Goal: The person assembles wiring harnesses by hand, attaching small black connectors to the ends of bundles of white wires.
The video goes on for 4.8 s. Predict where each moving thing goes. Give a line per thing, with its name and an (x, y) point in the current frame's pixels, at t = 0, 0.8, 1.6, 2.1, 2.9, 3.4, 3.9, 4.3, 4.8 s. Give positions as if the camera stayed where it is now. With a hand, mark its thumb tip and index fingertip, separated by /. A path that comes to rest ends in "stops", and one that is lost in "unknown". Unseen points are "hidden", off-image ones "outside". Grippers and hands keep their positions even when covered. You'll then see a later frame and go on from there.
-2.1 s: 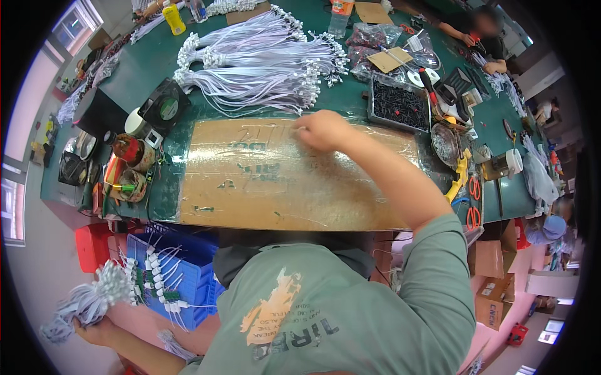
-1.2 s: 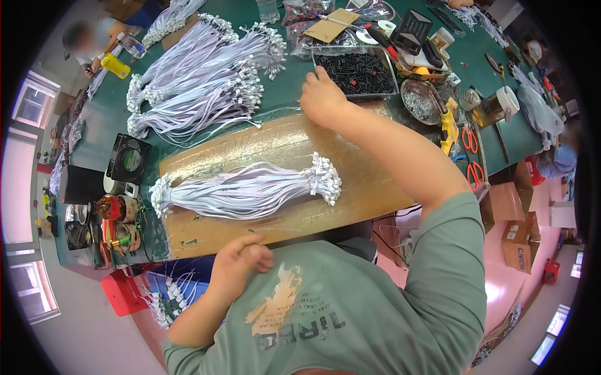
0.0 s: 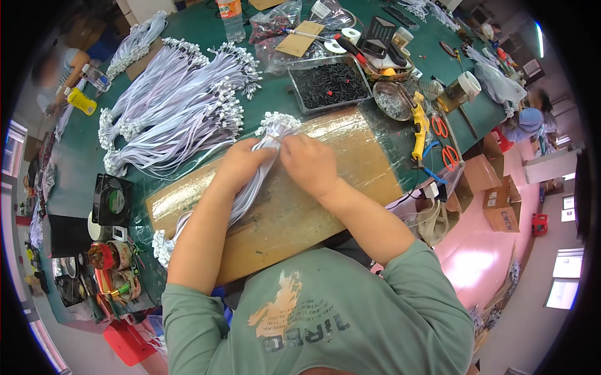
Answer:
bundle of white wires: (239, 197) (242, 197) (247, 198) (248, 198) (248, 214) (247, 214) (249, 226) (246, 221) (247, 217)
left hand: (271, 152)/(268, 153) (272, 152)/(270, 149) (275, 160)/(270, 144) (275, 161)/(272, 148) (291, 189)/(291, 167) (282, 202)/(296, 181) (291, 198)/(291, 180) (285, 183)/(285, 158) (280, 175)/(274, 151)
right hand: (285, 148)/(288, 145) (289, 149)/(288, 144) (292, 150)/(295, 146) (294, 157)/(291, 157) (286, 135)/(285, 136) (306, 111)/(300, 113) (262, 165)/(257, 161) (299, 174)/(296, 167) (295, 163)/(298, 158)

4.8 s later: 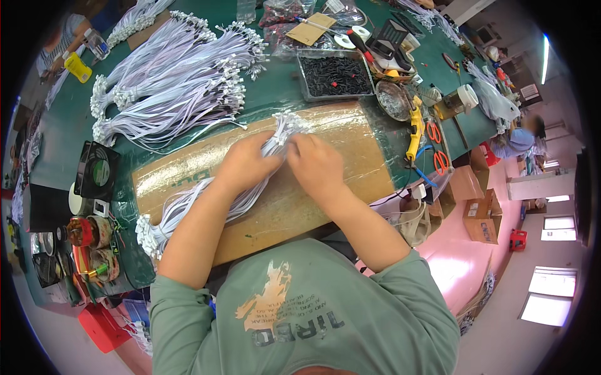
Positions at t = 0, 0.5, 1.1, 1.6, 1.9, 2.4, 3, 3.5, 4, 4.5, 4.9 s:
left hand: (277, 159)/(273, 134) (274, 158)/(271, 135) (278, 174)/(281, 144) (283, 180)/(289, 148) (276, 165)/(273, 141) (267, 153)/(263, 128) (275, 162)/(283, 146) (283, 155)/(280, 148) (280, 155)/(275, 150) (277, 149)/(270, 150) (275, 147)/(270, 148)
right hand: (294, 147)/(297, 143) (300, 165)/(296, 161) (312, 113)/(287, 102) (277, 117)/(281, 83) (335, 144)/(340, 90) (302, 175)/(334, 118) (334, 161)/(316, 146) (336, 157)/(318, 151) (323, 144)/(313, 145) (295, 175)/(287, 170) (331, 146)/(320, 138)

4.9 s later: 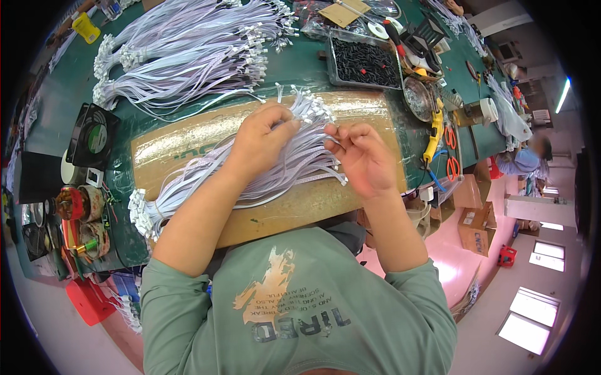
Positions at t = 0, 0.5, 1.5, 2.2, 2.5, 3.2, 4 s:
bundle of white wires: (244, 176) (245, 176) (248, 179) (268, 168) (277, 166) (276, 174) (264, 175)
left hand: (295, 127)/(289, 128) (295, 125)/(288, 127) (296, 128)/(289, 126) (302, 142)/(298, 121) (293, 141)/(284, 108) (303, 171)/(301, 122) (259, 185)/(239, 139)
right hand: (357, 136)/(347, 125) (320, 139)/(322, 126) (309, 134)/(322, 141) (403, 123)/(395, 128) (467, 174)/(460, 174) (449, 185)/(450, 184) (302, 162)/(314, 129)

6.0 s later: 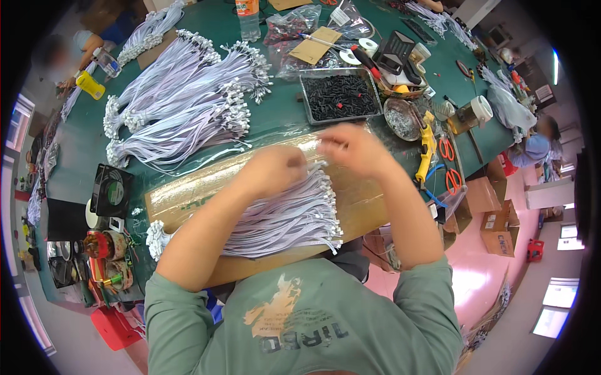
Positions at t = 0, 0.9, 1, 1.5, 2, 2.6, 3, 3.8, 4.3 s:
small black connector: hidden hidden hidden hidden (295, 143) (294, 145) (296, 145) (298, 157) (298, 156)
left hand: (305, 177)/(304, 165) (291, 165)/(292, 161) (285, 162)/(288, 156) (283, 161)/(284, 159) (290, 162)/(289, 160) (289, 161)/(291, 158) (291, 161)/(290, 158) (296, 166)/(296, 159) (294, 164)/(293, 160)
right hand: (324, 153)/(323, 142) (333, 91)/(331, 86) (328, 92)/(329, 89) (325, 102)/(324, 98) (300, 148)/(300, 141) (301, 148)/(300, 142) (308, 144)/(303, 139) (281, 137)/(274, 130) (286, 128)/(282, 124)

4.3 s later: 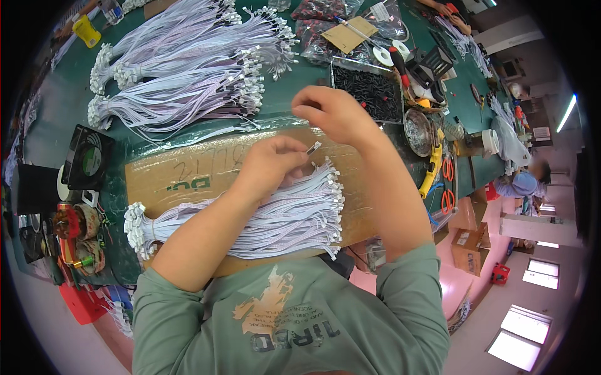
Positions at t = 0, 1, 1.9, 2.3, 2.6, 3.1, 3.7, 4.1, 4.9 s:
small black connector: (311, 150) (310, 145) (302, 119) (287, 124) stops
small black connector: hidden hidden hidden hidden hidden hidden hidden (343, 97) (317, 135)
left hand: (303, 158)/(302, 152) (304, 150)/(304, 144) (310, 172)/(313, 158) (307, 184)/(306, 175) (308, 167)/(308, 161) (306, 155)/(304, 146) stops
right hand: (303, 116)/(298, 110) (323, 146)/(315, 136) (309, 114)/(310, 106) (347, 95)/(352, 86) (347, 91)/(351, 91) (343, 98)/(343, 89) (351, 94)/(351, 87) (347, 100)/(345, 96) (323, 136)/(319, 132)

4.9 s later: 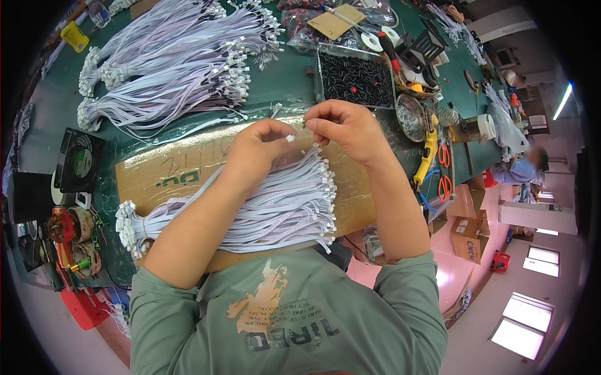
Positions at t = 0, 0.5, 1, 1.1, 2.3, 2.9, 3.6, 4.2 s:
small black connector: (305, 123) (299, 136) (302, 134) (301, 134) (301, 134) (300, 133) (300, 128) (291, 132)
right hand: (311, 123)/(308, 119) (306, 141)/(301, 134) (316, 125)/(310, 119) (315, 126)/(309, 119) (314, 128)/(308, 122) (316, 126)/(308, 119) (308, 133)/(300, 121) (297, 136)/(296, 132)

